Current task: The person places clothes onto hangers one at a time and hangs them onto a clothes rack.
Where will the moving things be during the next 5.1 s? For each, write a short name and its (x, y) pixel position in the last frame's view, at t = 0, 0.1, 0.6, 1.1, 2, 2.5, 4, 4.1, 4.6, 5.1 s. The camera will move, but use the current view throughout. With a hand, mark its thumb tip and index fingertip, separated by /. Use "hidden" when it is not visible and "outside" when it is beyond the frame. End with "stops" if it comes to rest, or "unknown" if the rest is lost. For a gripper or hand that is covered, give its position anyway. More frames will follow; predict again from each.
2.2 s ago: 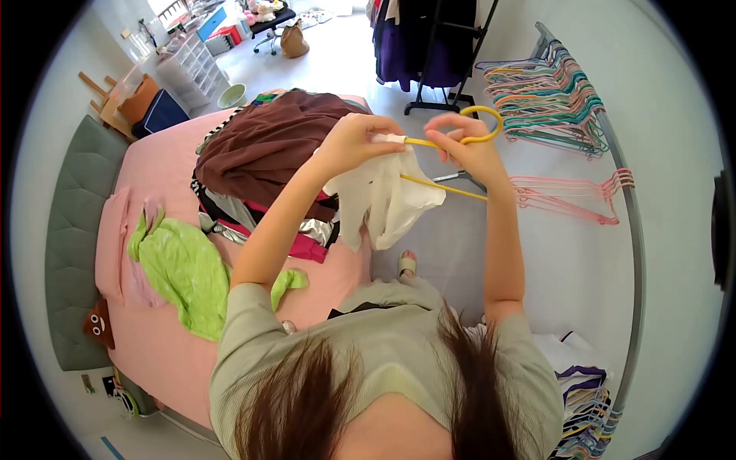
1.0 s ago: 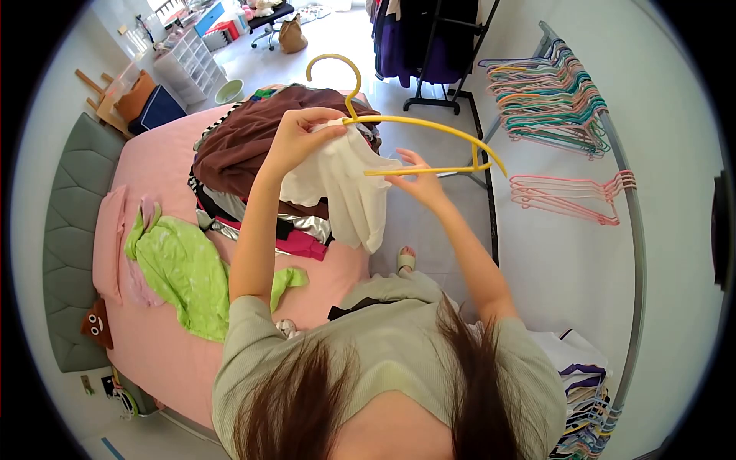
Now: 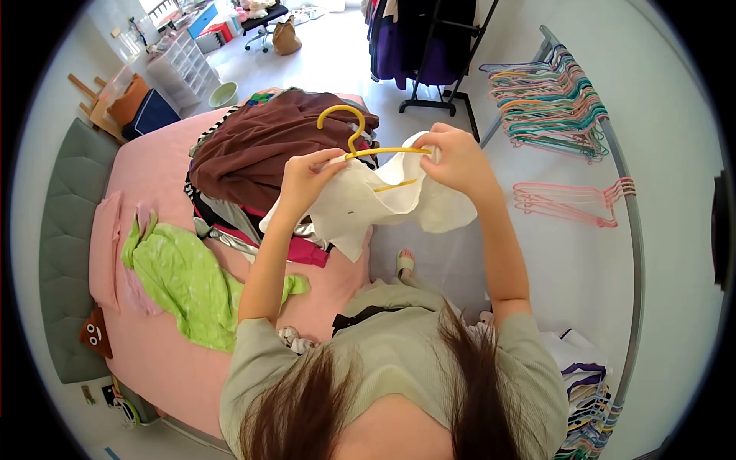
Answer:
white T-shirt: (368, 207) (370, 207) (426, 209) (484, 247) (505, 338) (520, 322) (531, 370) (527, 371) (522, 377) (542, 359)
yellow hanger: (357, 153) (364, 155) (468, 151) (546, 215) (575, 319) (590, 305) (598, 390) stops
left hand: (343, 164)/(340, 153) (348, 167)/(345, 155) (393, 141)/(393, 131) (508, 190)/(508, 180) (563, 288)/(566, 281) (584, 301)/(586, 294) (592, 398)/(593, 392) (588, 397)/(589, 393) (588, 398)/(592, 391) (596, 340)/(595, 344)
right hand: (426, 156)/(420, 146) (419, 160)/(422, 151) (507, 183)/(514, 179) (572, 253)/(577, 252) (571, 383)/(576, 373) (566, 360)/(573, 352) (575, 400)/(586, 398) (573, 401)/(585, 399) (577, 404)/(587, 401) (588, 361)/(597, 357)

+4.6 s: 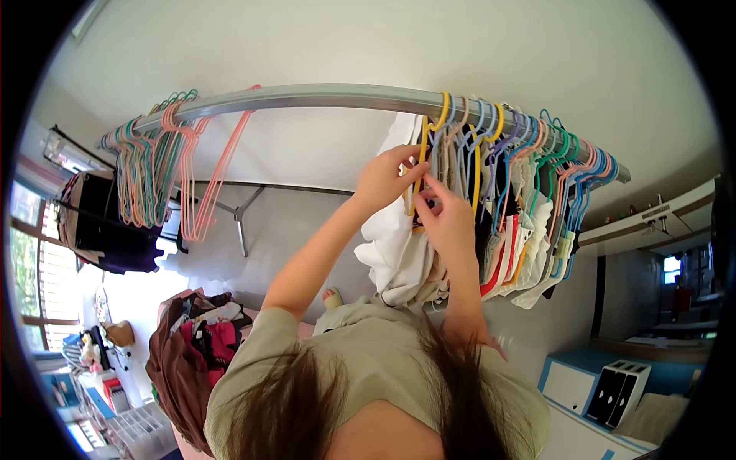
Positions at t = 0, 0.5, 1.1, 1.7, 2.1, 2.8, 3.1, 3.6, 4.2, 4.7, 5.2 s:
white T-shirt: (391, 242) (383, 160) stops
pink hanger: hidden hidden hidden (138, 182) (140, 165) (137, 150) (124, 168) (110, 291) (170, 430) (167, 422) (153, 412)
left hand: (425, 165)/(423, 151) (298, 187)/(311, 181) (185, 235)/(188, 229) (148, 234)/(146, 228) (148, 200)/(143, 197) (143, 188)/(142, 188) (132, 212)/(131, 212) (143, 327)/(138, 326) (191, 439)/(175, 444) (201, 437)/(195, 435) (178, 431)/(173, 435)
right hand: (417, 198)/(424, 172) (322, 203)/(319, 186) (194, 244)/(189, 233) (149, 208)/(149, 189) (150, 159)/(161, 150) (148, 154)/(147, 150) (133, 168)/(133, 160) (118, 296)/(113, 277) (179, 422)/(175, 427) (172, 424)/(172, 425) (158, 413)/(157, 415)

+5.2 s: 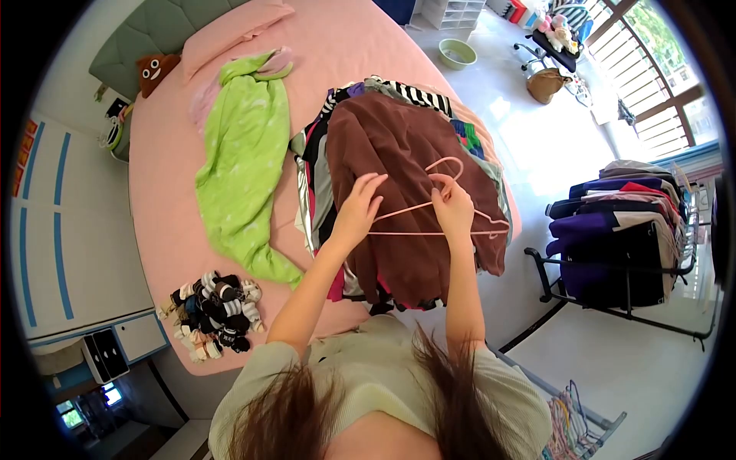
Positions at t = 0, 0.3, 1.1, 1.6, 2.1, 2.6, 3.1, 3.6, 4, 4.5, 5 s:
pink hanger: (437, 212) (421, 196) (446, 209) (419, 206) (414, 288) (389, 421) outside outside outside outside outside
brown printed sweatshirt: (403, 184) (410, 195) (408, 204) (434, 216) (440, 221) (423, 292) (402, 343) (403, 360) (410, 407) (378, 450) (372, 443)
left hand: (380, 198)/(384, 176) (354, 167)/(369, 149) (348, 179)/(343, 162) (394, 207)/(393, 175) (378, 245)/(395, 230) (381, 312)/(393, 314) (398, 353)/(411, 356) (436, 400)/(437, 398) (435, 456)/(436, 451) outside outside
right hand: (435, 190)/(435, 178) (407, 179)/(415, 161) (444, 204)/(440, 194) (418, 190)/(418, 170) (424, 267)/(414, 251) (407, 401)/(397, 388) outside/(392, 447) outside outside outside outside

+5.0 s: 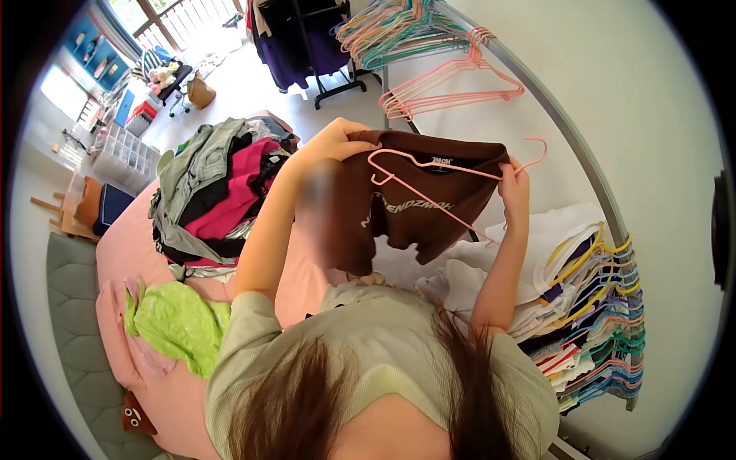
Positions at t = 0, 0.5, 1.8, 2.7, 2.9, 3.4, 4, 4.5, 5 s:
pink hanger: (483, 184) (476, 161) (454, 139) (403, 138) (392, 132) (356, 119) (331, 123) (312, 116) (324, 134)
brown printed sweatshirt: (408, 201) (336, 193) (335, 194) (357, 184) (355, 182) (337, 184) (350, 187) (367, 169) (367, 175)
left hand: (374, 147)/(383, 140) (344, 143)/(345, 139) (346, 154)/(339, 150) (381, 139)/(372, 136) (379, 135)/(374, 133) (342, 121)/(337, 119) (325, 132)/(319, 137) (307, 123)/(317, 122) (317, 139)/(321, 137)
right hand: (503, 164)/(494, 155) (497, 156)/(486, 153) (471, 122)/(462, 129) (390, 112)/(383, 116) (369, 104)/(374, 106) (388, 171)/(388, 166) (412, 145)/(395, 124) (465, 125)/(451, 115) (473, 111)/(466, 110)

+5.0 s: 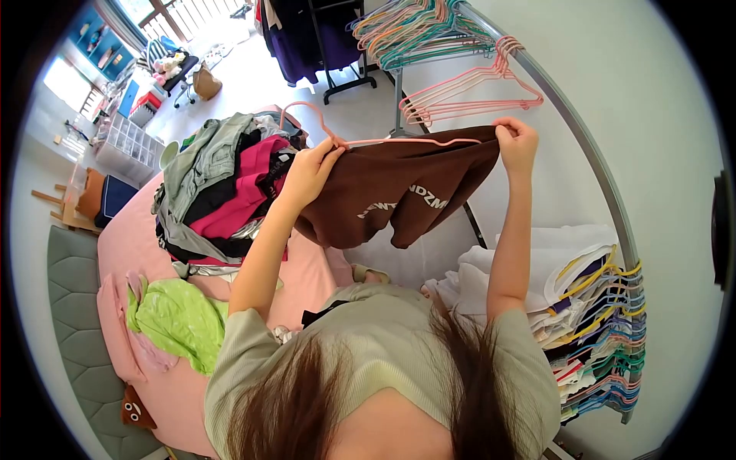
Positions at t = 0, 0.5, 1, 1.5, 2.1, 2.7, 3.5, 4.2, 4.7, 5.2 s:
pink hanger: (347, 144) (397, 147) (440, 141) (446, 139) (433, 131) (490, 151) (518, 174) (543, 178) (584, 215) (594, 258)
brown printed sweatshirt: (391, 190) (393, 213) (403, 205) (415, 195) (407, 207) (436, 214) (466, 222) (463, 215) (489, 240) (510, 266)
left hand: (340, 149)/(343, 146) (389, 154)/(392, 147) (367, 167)/(365, 147) (352, 157)/(348, 144) (345, 162)/(342, 153) (407, 153)/(408, 139) (464, 164)/(480, 131) (506, 208)/(529, 193) (546, 243)/(569, 229) (567, 278)/(587, 267)
right hand: (501, 128)/(494, 125) (425, 142)/(418, 140) (456, 148)/(460, 144) (506, 160)/(501, 157) (513, 173)/(513, 167) (526, 188)/(525, 186) (521, 221)/(515, 216) (489, 206)/(512, 197) (533, 244)/(552, 232) (564, 278)/(580, 274)

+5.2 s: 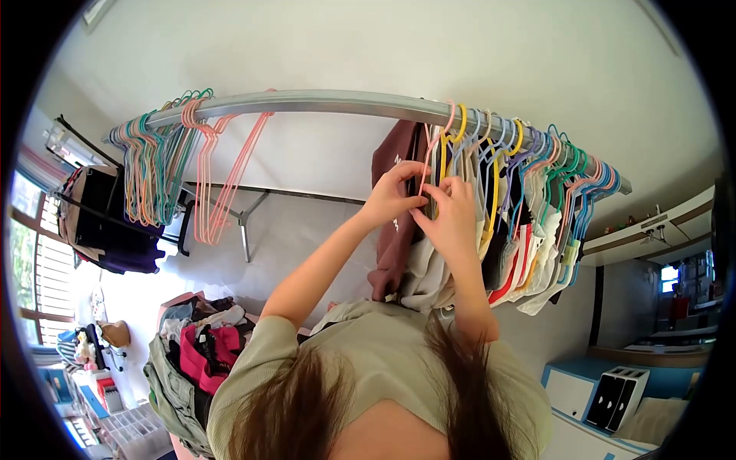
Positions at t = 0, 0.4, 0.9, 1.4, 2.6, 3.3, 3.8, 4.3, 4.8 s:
brown printed sweatshirt: (393, 224) (396, 225) (394, 194) (394, 194) (394, 194) (394, 194) (394, 194) hidden hidden
light blue hanger: hidden hidden hidden hidden (163, 159) (162, 150) (135, 193) (136, 324) (182, 407)
left hand: (423, 202)/(429, 171) (426, 201)/(426, 174) (370, 195)/(375, 178) (239, 225)/(243, 213) (159, 200)/(153, 197) (162, 179)/(159, 175) (143, 234)/(141, 229) (161, 357)/(162, 354) (188, 418)/(169, 425)
right hand: (417, 210)/(427, 188) (425, 208)/(432, 186) (384, 217)/(380, 193) (238, 236)/(229, 217) (164, 150)/(172, 146) (162, 147)/(166, 143) (136, 192)/(140, 177) (133, 331)/(131, 308) (183, 405)/(177, 405)

